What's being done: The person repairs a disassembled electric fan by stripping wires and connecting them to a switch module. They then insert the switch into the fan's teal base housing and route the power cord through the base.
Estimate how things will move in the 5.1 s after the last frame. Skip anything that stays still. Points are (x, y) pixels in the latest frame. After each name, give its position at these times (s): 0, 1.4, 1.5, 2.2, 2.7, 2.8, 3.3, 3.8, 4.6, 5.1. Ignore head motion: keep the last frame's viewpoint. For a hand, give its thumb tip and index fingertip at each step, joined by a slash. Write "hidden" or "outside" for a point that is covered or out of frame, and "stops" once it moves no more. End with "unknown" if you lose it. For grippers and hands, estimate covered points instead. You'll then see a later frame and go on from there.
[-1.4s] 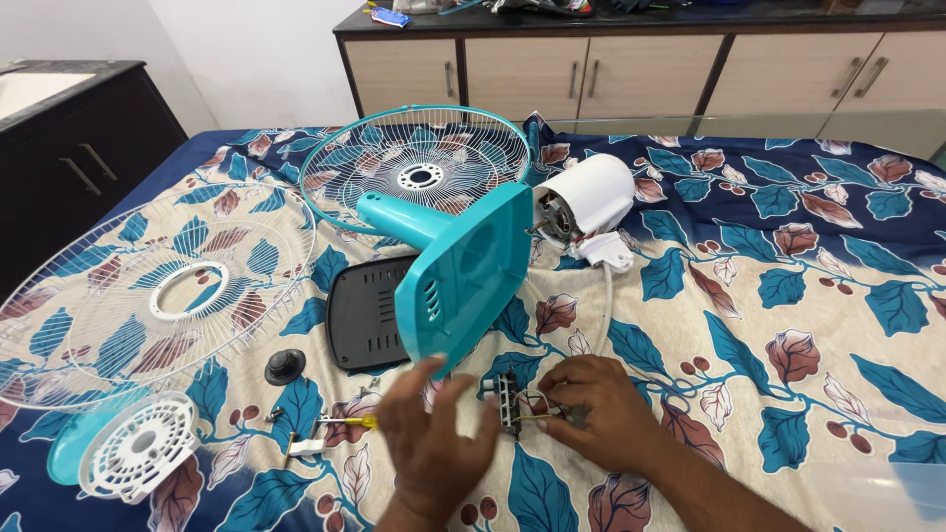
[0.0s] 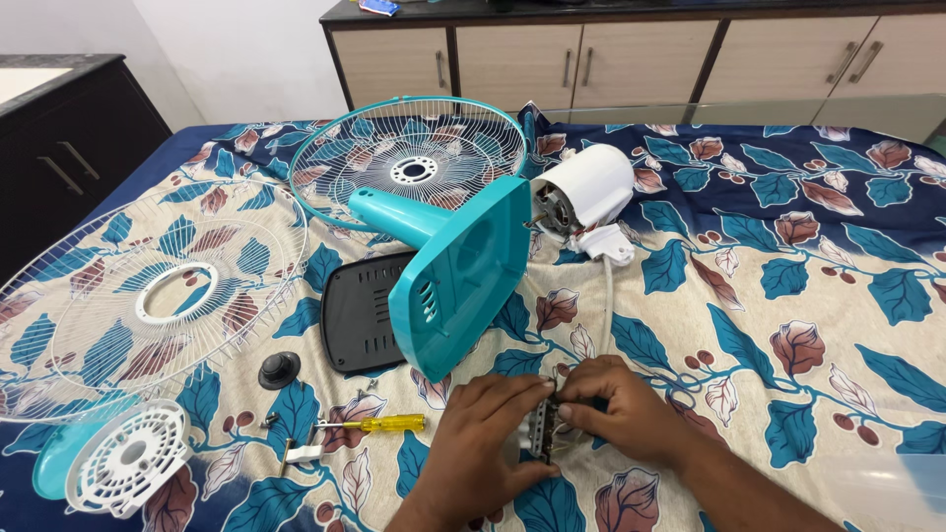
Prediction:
black push-button switch module: (540, 426) (517, 412) (519, 415) (529, 417) (512, 406) (513, 409) (514, 410) (514, 407) (460, 390) (294, 430)
left hand: (550, 480)/(545, 388) (539, 450)/(518, 368) (543, 452)/(520, 371) (545, 460)/(529, 374) (536, 446)/(506, 364) (539, 449)/(513, 367) (538, 448)/(511, 366) (548, 447)/(507, 366) (490, 418)/(455, 355) (332, 451)/(273, 396)
right hand: (562, 414)/(568, 418) (575, 396)/(581, 403) (574, 387)/(572, 385) (560, 410)/(580, 414) (565, 387)/(556, 361) (560, 401)/(547, 388) (562, 404)/(566, 414) (553, 442)/(551, 422) (552, 426)/(552, 416) (552, 424)/(549, 411)

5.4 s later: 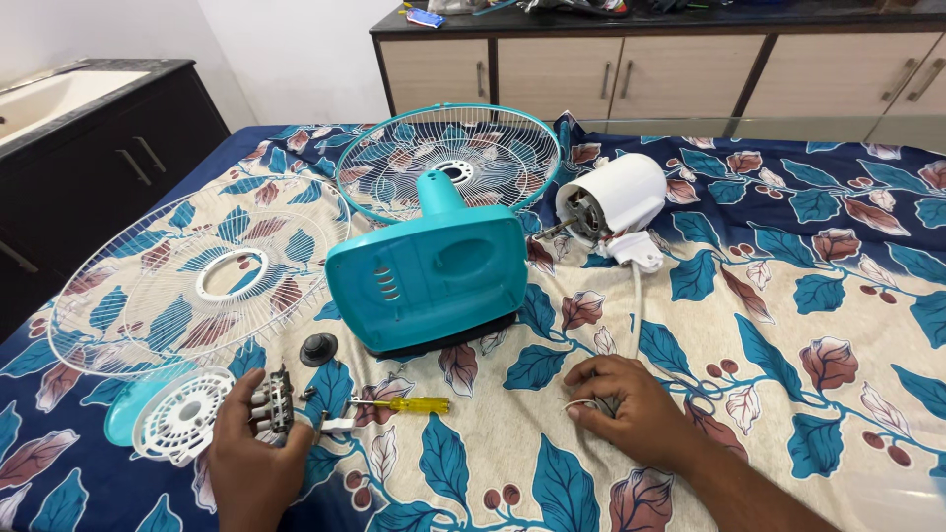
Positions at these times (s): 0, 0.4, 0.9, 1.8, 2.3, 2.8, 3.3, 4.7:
left hand: (300, 423)/(259, 375) (306, 426)/(285, 382) (453, 405)/(448, 382) (555, 415)/(547, 400) (541, 393)/(535, 394) (580, 432)/(575, 394) (544, 393)/(539, 392) (556, 403)/(545, 406)
right hand: (573, 415)/(572, 402) (572, 416)/(571, 405) (572, 418)/(570, 406) (577, 415)/(582, 412) (577, 403)/(578, 410) (579, 405)/(574, 416) (579, 430)/(576, 425) (624, 420)/(617, 385)

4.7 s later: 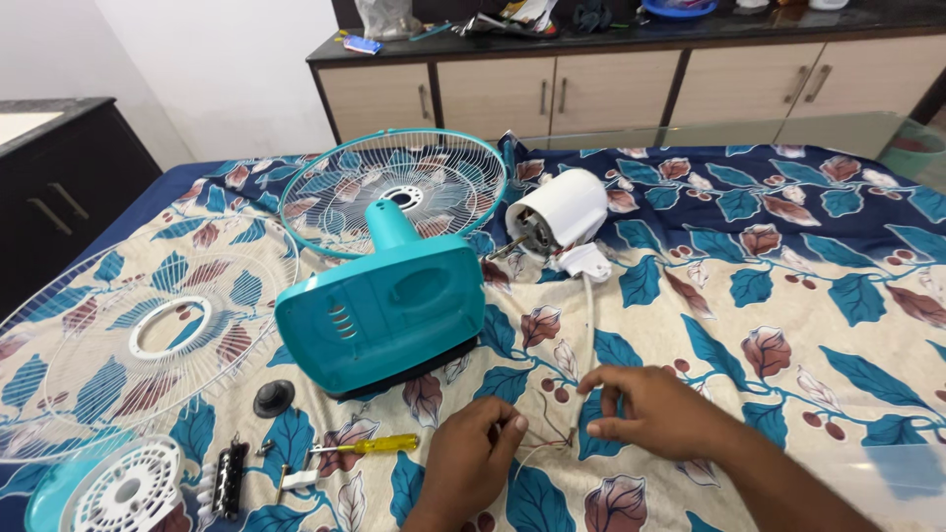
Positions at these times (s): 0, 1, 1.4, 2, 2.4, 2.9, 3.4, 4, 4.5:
teal fan base housing: (383, 307) (404, 315) (447, 403) (391, 460) (417, 439) (480, 404) (515, 339) (771, 309) (823, 260)
white cord with wire ends: (588, 352) (599, 348) (617, 352) (646, 330) (658, 336) (654, 347) (651, 311) stops
left hand: (522, 422)/(512, 426) (316, 351)/(307, 336) (329, 367)/(323, 351) (305, 401)/(315, 381) (339, 364)/(353, 347) (405, 334)/(411, 317) (419, 324)/(415, 308) (683, 348)/(668, 314) (724, 366)/(730, 347)
right hand: (589, 430)/(580, 395) (604, 418)/(621, 431) (623, 400)/(623, 383) (669, 346)/(652, 343) (687, 343)/(648, 344) (679, 346)/(649, 374) (678, 401)/(667, 331) (805, 297)/(890, 280) (710, 345)/(802, 293)

